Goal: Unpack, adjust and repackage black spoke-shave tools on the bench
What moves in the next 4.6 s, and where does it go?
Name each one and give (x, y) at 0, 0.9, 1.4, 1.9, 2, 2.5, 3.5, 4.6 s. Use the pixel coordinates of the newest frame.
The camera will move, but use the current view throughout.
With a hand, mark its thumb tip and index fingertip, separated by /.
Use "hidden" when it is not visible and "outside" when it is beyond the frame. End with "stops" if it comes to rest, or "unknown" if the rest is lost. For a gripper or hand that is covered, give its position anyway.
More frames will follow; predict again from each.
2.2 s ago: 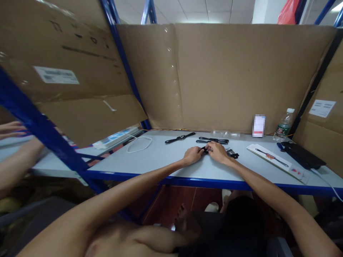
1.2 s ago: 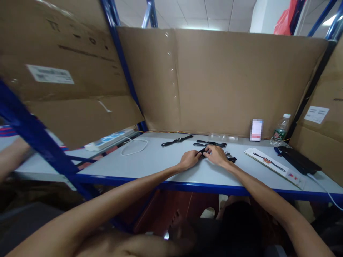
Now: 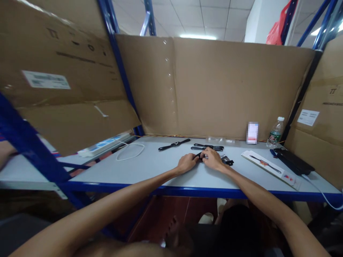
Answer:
black smartwatch with strap: (199, 155) (201, 154) (201, 154) (201, 155) (201, 154) (201, 153) (206, 150) (205, 152)
left hand: (198, 157)/(197, 163) (198, 157)/(197, 162) (198, 157)/(196, 163) (198, 157)/(197, 162) (198, 157)/(197, 159) (195, 156)/(196, 155) (200, 147)/(200, 147) (170, 150)/(170, 150)
right hand: (204, 158)/(201, 158) (203, 159)/(205, 155) (205, 159)/(206, 158) (214, 159)/(212, 160) (216, 154)/(214, 155) (230, 150)/(230, 151) unknown

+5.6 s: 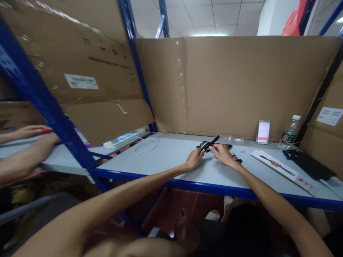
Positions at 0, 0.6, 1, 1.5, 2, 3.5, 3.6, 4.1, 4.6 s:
left hand: (203, 150)/(203, 156) (210, 151)/(210, 154) (210, 150)/(210, 156) stops
right hand: (211, 147)/(212, 153) (214, 150)/(215, 155) (215, 151)/(213, 148) (214, 149)/(213, 147) (212, 149)/(214, 147) (217, 150)/(215, 148) stops

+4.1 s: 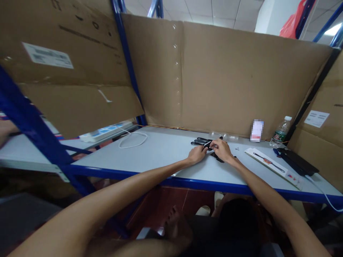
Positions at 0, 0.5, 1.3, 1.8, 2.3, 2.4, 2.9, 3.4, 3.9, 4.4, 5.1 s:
black smartwatch with strap: (208, 143) (209, 144) (217, 145) (217, 145) (216, 146) (215, 147) (217, 146) (216, 145) (216, 146) (216, 146) (213, 144)
left hand: (207, 148)/(206, 153) (206, 149)/(205, 153) (216, 149)/(214, 152) (214, 148)/(213, 154) (213, 148)/(213, 154) (214, 148)/(213, 154) (214, 148)/(213, 153) (215, 148)/(214, 152) (215, 148)/(213, 153) (215, 144)/(214, 154) (209, 145)/(209, 149)
right hand: (213, 147)/(211, 147) (212, 148)/(210, 148) (221, 145)/(221, 145) (222, 147)/(219, 147) (219, 146)/(219, 147) (222, 146)/(218, 147) (222, 144)/(219, 145) (224, 146)/(219, 147) (221, 144)/(220, 146) (221, 151)/(218, 149) (227, 149)/(225, 149)

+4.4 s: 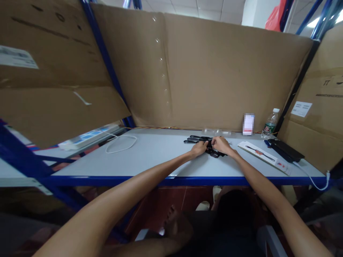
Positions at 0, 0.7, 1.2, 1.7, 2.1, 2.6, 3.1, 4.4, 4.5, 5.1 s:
black smartwatch with strap: (210, 143) (207, 141) (200, 141) (205, 141) hidden hidden hidden hidden hidden hidden
bunch of black smartwatches: (201, 140) (201, 140) (201, 140) (204, 139) (203, 141) (188, 141) (168, 139) stops
pile of small black film pieces: (216, 153) (216, 153) (216, 153) (216, 153) (216, 153) (216, 153) (216, 153) (219, 151) (219, 151) (225, 151)
left hand: (208, 141)/(207, 150) (203, 142)/(202, 146) (191, 141)/(189, 145) (196, 139)/(199, 140) (207, 142)/(209, 139) (195, 143)/(192, 141) (179, 138)/(175, 137) (207, 151)/(207, 148) (207, 151)/(206, 149) (219, 156)/(221, 150)
right hand: (215, 147)/(212, 146) (220, 145)/(218, 145) (226, 135)/(224, 135) (225, 136)/(224, 137) (227, 135)/(225, 136) (227, 140)/(228, 140) (211, 146)/(215, 146) (211, 148)/(211, 149) (215, 142)/(215, 145) (228, 156)/(229, 151)

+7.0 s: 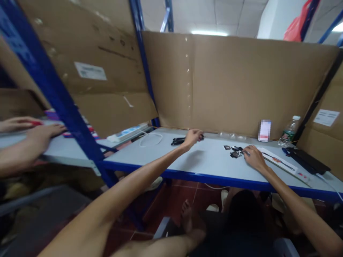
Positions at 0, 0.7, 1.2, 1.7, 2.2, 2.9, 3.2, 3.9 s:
right hand: (245, 153)/(242, 153) (240, 156)/(237, 154) (252, 152)/(250, 152) (247, 154)/(242, 154) (247, 154)/(243, 153) (238, 160)/(235, 158) (241, 150)/(239, 150) (225, 155)/(223, 149)

